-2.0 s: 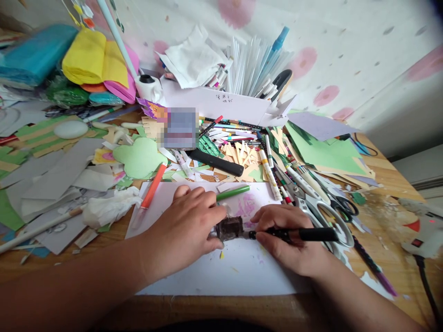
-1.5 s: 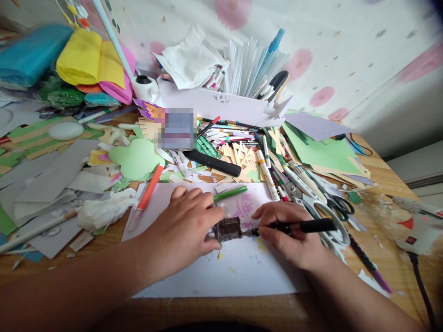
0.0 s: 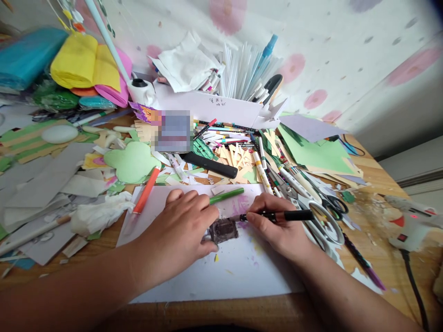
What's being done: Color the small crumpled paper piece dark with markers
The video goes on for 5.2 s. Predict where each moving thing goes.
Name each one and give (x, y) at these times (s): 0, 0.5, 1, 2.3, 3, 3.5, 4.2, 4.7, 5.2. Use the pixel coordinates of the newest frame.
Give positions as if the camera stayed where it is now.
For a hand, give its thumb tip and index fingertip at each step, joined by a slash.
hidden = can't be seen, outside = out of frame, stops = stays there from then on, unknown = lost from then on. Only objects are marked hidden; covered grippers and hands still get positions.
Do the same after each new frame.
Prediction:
black marker: (273, 217) (283, 207) (278, 213) (277, 211) (276, 213) (276, 213) (279, 212) (282, 210) (278, 209)
left hand: (213, 241)/(209, 228) (223, 242)/(227, 233) (223, 241)/(228, 237) (224, 243)/(232, 234) stops

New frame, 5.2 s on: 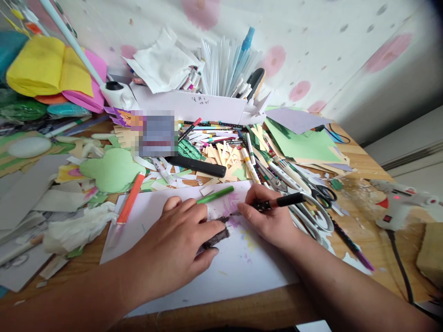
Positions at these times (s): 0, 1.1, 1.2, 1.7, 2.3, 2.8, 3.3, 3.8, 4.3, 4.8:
black marker: (267, 206) (271, 206) (265, 208) (264, 211) (266, 214) (266, 212) (263, 211) (265, 212) (267, 214) (271, 215)
right hand: (240, 206)/(250, 213) (241, 207)/(250, 215) (241, 207)/(249, 215) (238, 211)/(247, 218) (238, 217)/(248, 225) (236, 214)/(249, 222) (235, 214)/(248, 220) (238, 215)/(249, 223) stops

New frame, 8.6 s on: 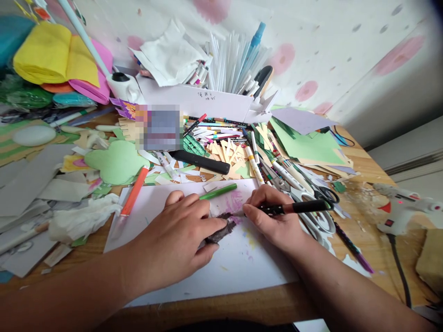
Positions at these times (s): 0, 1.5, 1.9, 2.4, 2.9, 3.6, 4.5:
black marker: (280, 209) (269, 210) (273, 205) (268, 210) (274, 209) (272, 215) (292, 196)
left hand: (213, 241)/(226, 231) (213, 242)/(225, 232) (212, 242)/(225, 232) (212, 241)/(225, 232) (213, 241)/(224, 231) (213, 240)/(224, 231) (200, 243)/(218, 214)
right hand: (243, 208)/(254, 217) (235, 208)/(246, 214) (241, 206)/(252, 212) (239, 210)/(250, 218) (242, 210)/(254, 219) (240, 219)/(253, 229) (260, 191)/(270, 199)

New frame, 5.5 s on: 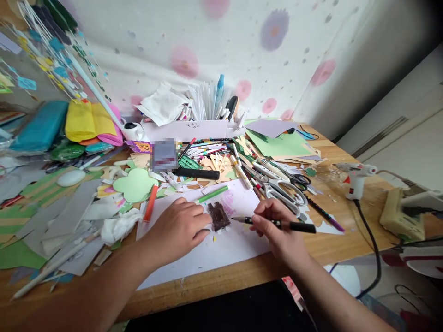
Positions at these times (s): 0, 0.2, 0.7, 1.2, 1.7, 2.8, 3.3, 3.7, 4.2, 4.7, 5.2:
black marker: (275, 224) (270, 230) (266, 238) (263, 242) (266, 240) (264, 242) stops
left hand: (207, 229)/(206, 230) (212, 233)/(213, 235) (215, 231)/(220, 233) (215, 232)/(219, 234) stops
right hand: (255, 214)/(260, 217) (246, 223)/(252, 230) (242, 230)/(250, 237) (241, 233)/(246, 241) (243, 231)/(248, 239) (243, 232)/(248, 241) (242, 232)/(247, 242) (244, 231)/(248, 241) (245, 230)/(249, 240) (243, 230)/(248, 239) (241, 232)/(245, 241)

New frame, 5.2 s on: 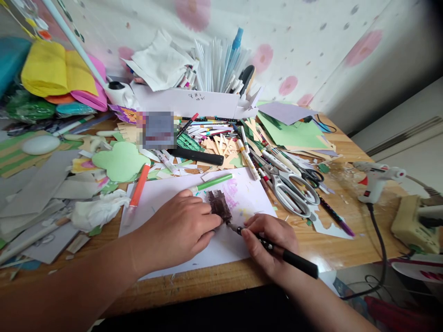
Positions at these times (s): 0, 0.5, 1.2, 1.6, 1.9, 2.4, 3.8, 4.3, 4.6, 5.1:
black marker: (273, 248) (277, 248) (277, 242) (275, 244) (275, 244) (276, 247) (264, 255) (262, 256) (265, 255) (268, 253)
small dark-colored paper piece: (219, 206) (219, 207) (219, 205) (219, 206) (218, 206) (219, 207) (225, 212) (225, 212) (221, 210) (216, 209)
left hand: (211, 229)/(218, 229) (212, 229)/(219, 229) (211, 230)/(220, 228) (211, 230)/(220, 228) (211, 231)/(217, 231) (212, 233)/(220, 230) (208, 230)/(202, 240) (208, 231)/(200, 241) (209, 231)/(202, 241) (211, 233)/(206, 241)
right hand: (246, 231)/(251, 243) (248, 231)/(253, 243) (252, 224)/(258, 237) (250, 227)/(256, 239) (248, 228)/(254, 240) (247, 229)/(253, 240) (238, 241)/(244, 251) (237, 241)/(243, 251) (241, 237)/(246, 248) (242, 235)/(248, 245)

